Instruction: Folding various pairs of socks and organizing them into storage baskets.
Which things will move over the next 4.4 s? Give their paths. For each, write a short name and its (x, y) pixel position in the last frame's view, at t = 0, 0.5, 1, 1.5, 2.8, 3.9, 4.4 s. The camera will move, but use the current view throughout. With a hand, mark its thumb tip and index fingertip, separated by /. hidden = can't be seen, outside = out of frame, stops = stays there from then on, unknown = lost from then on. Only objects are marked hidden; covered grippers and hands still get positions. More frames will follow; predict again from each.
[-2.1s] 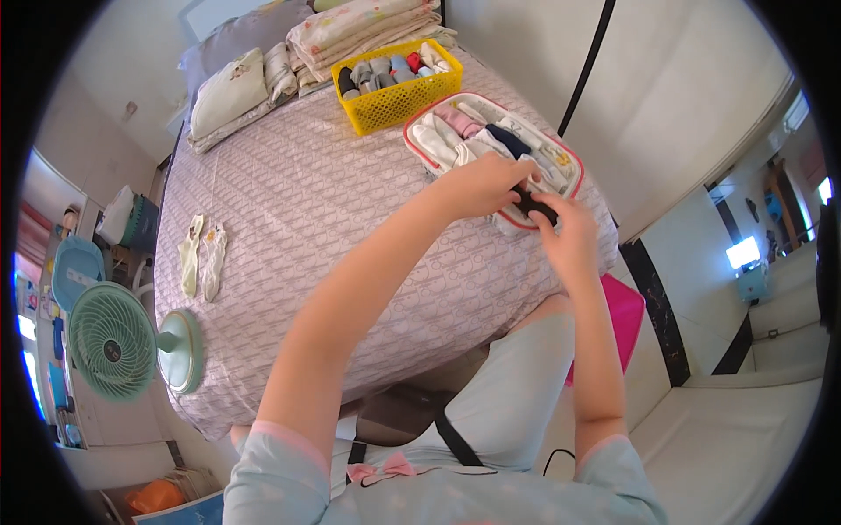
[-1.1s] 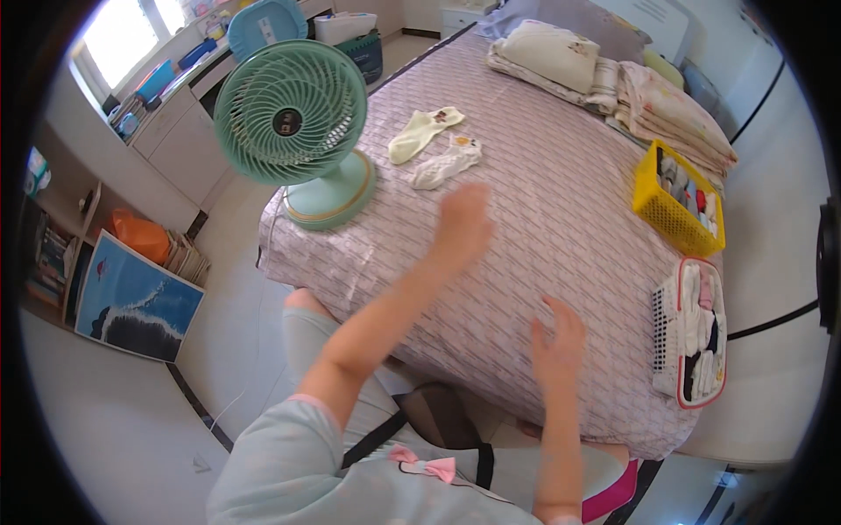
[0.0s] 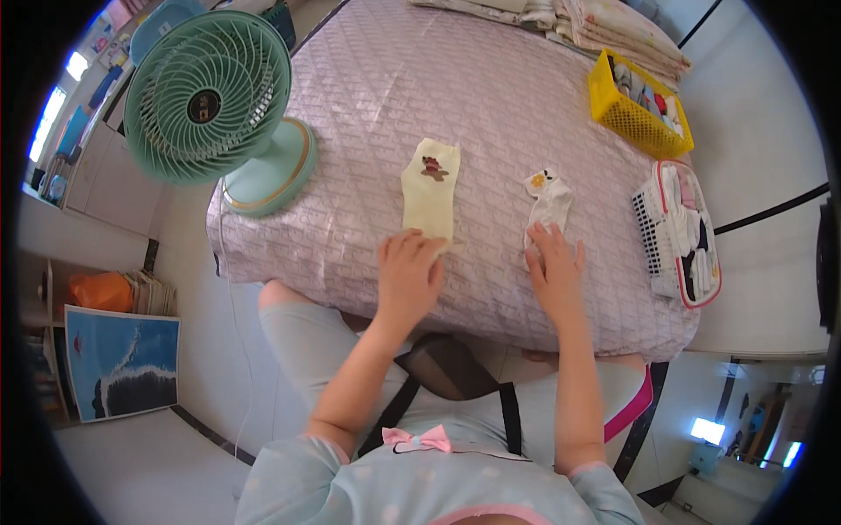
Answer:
white socks with yellow flower: (548, 207) (544, 228) (544, 228) (537, 230) (526, 245) (529, 241) (523, 234)
pale yellow socks with bear: (428, 197) (430, 210) (449, 232) (475, 225) (470, 212) stops
left hand: (438, 260)/(443, 242) (434, 276)/(438, 256) (461, 305)/(463, 281) (470, 215)/(456, 181) (508, 280)/(499, 276) (507, 273)/(509, 263) (506, 267)/(506, 254)
right hand: (522, 256)/(529, 233) (455, 249)/(458, 236) (490, 334)/(489, 325) (513, 283)/(523, 264) (523, 286)/(530, 285) (524, 280)/(528, 275) (522, 268)/(527, 261)

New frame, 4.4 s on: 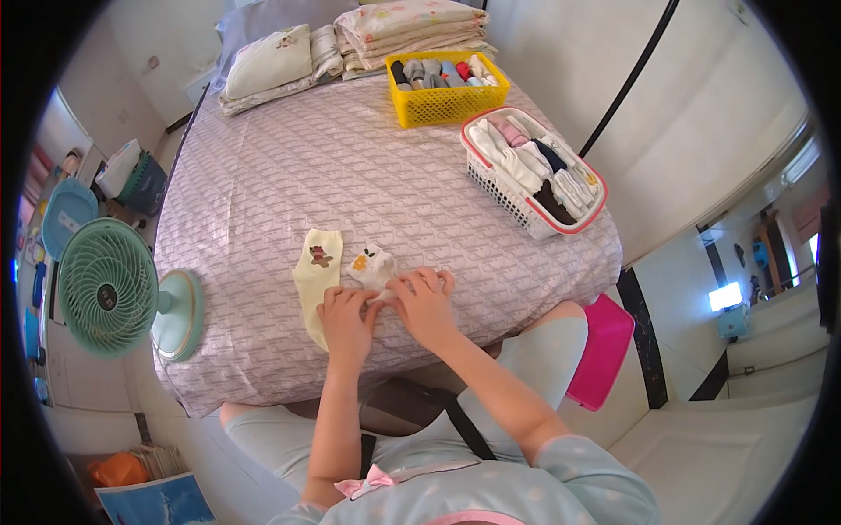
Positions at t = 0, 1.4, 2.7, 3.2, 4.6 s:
white socks with yellow flower: (373, 270) (381, 277) (400, 266) (578, 143) (545, 212)
left hand: (380, 304)/(372, 294) (381, 298)/(375, 291) (400, 273)/(397, 262) (517, 130)/(522, 122) (533, 202)/(538, 198)
right hand: (395, 297)/(394, 289) (401, 284)/(399, 280) (404, 277)/(399, 261) (575, 152)/(580, 146) (553, 226)/(556, 221)

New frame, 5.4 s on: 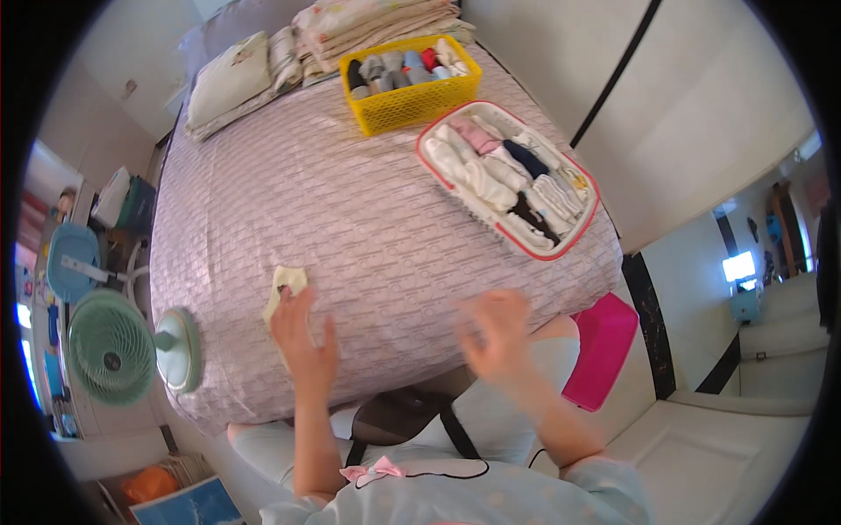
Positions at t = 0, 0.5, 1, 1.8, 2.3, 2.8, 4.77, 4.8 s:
pale yellow socks with bear: (284, 295) (316, 313) (319, 314) (317, 313) (318, 315) (318, 317) (334, 331) (334, 330)
left hand: (333, 320)/(317, 292) (337, 380)/(311, 351) (331, 372)/(320, 365) (337, 368)/(325, 360) (327, 363)/(315, 361) (320, 357)/(310, 357) (334, 357)/(321, 348) (334, 356)/(321, 346)
right hand: (456, 325)/(457, 303) (325, 342)/(307, 313) (352, 360)/(342, 349) (342, 356)/(334, 351) (338, 353)/(340, 347) (336, 352)/(337, 349) (346, 349)/(337, 337) (347, 348)/(338, 337)

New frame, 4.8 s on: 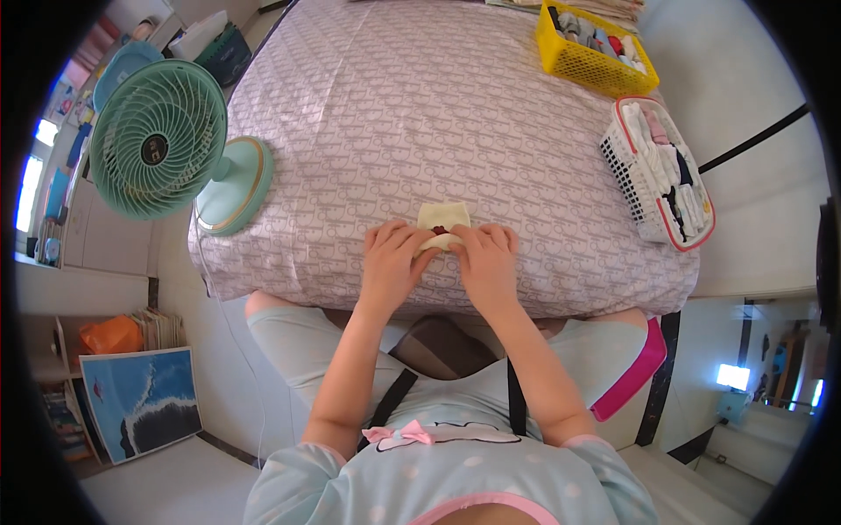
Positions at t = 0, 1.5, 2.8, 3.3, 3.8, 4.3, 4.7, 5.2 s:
pale yellow socks with bear: (443, 228) hidden (603, 272) (610, 271) (601, 246) (588, 240) (585, 235) (581, 232)
white basket with red rim: (660, 173) (660, 173) (479, 224) stops
left hand: (438, 253)/(432, 237) (432, 235)/(432, 227) (403, 280)/(369, 261) (385, 247)/(377, 216) (411, 232)/(428, 207) (423, 229)/(432, 218) (469, 298)/(474, 235) (468, 290)/(499, 262)
right hand: (456, 251)/(455, 234) (442, 238)/(439, 230) (589, 285)/(606, 258) (593, 286)/(608, 262) (592, 265)/(607, 243) (585, 258)/(599, 237) (581, 256)/(597, 237) (579, 251)/(595, 232)

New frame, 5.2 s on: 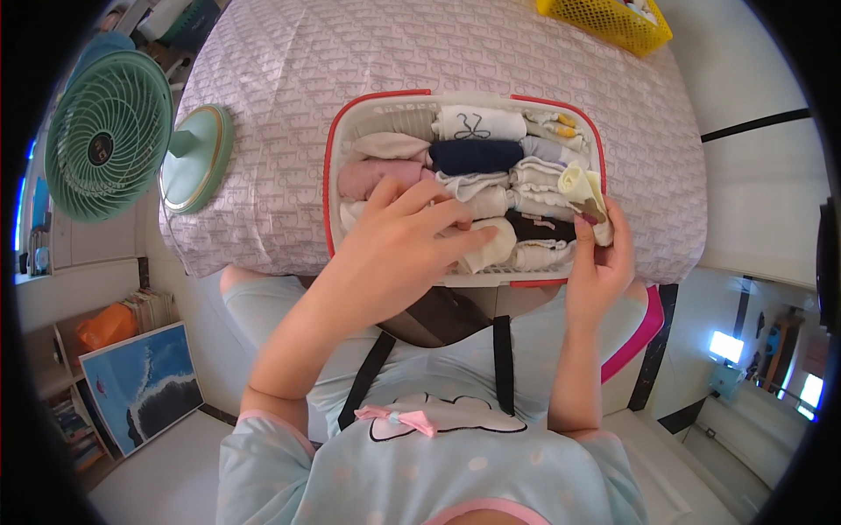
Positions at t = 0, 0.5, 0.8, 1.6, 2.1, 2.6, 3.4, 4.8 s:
pale yellow socks with bear: (583, 194) (614, 223) (504, 238) (484, 254) (467, 253) (417, 202) (343, 129) (343, 129)
white basket with red rim: (465, 189) (467, 184) (467, 184) (467, 184) (467, 184) (467, 184) (473, 183) (414, 135)
yellow plastic basket: (605, 20) (605, 20) (605, 20) (605, 20) (605, 20) (605, 20) outside (582, 176)
left hand: (448, 262)/(484, 232) (450, 256)/(468, 244) (461, 245)/(470, 234) (454, 253)/(475, 238) (405, 293)/(408, 263) (399, 281)/(419, 250) (454, 272)/(506, 222) (345, 214)/(330, 137)
right hand: (581, 218)/(600, 198) (582, 252)/(605, 217) (522, 260)/(531, 226) (534, 252)/(523, 245) (485, 297)/(479, 264) (467, 281)/(454, 254) (605, 34)/(622, 5) (641, 238)/(657, 172)

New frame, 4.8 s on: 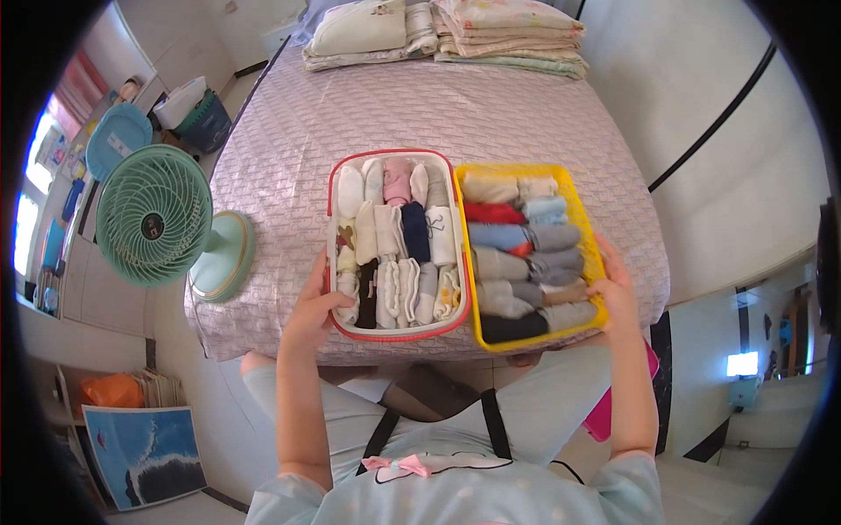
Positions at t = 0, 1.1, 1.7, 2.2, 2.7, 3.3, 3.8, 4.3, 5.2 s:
pink plastic tub: (615, 400) (604, 382) (649, 396) (738, 322) (678, 357) (600, 454) (591, 384) (309, 366) outside
left hand: (349, 307)/(333, 248) (510, 337)/(547, 307) (516, 345)/(541, 329) (504, 353)/(525, 329) (425, 384)/(440, 352) (384, 438)/(398, 401) (306, 290)/(379, 267) (225, 510)/(215, 452) outside
right hand: (592, 291)/(597, 232) (571, 421)/(551, 426) (617, 430)/(613, 423) (696, 373)/(697, 365) (647, 433)/(647, 425) outside outside/(644, 522) (594, 337)/(545, 279) (293, 437)/(253, 433)

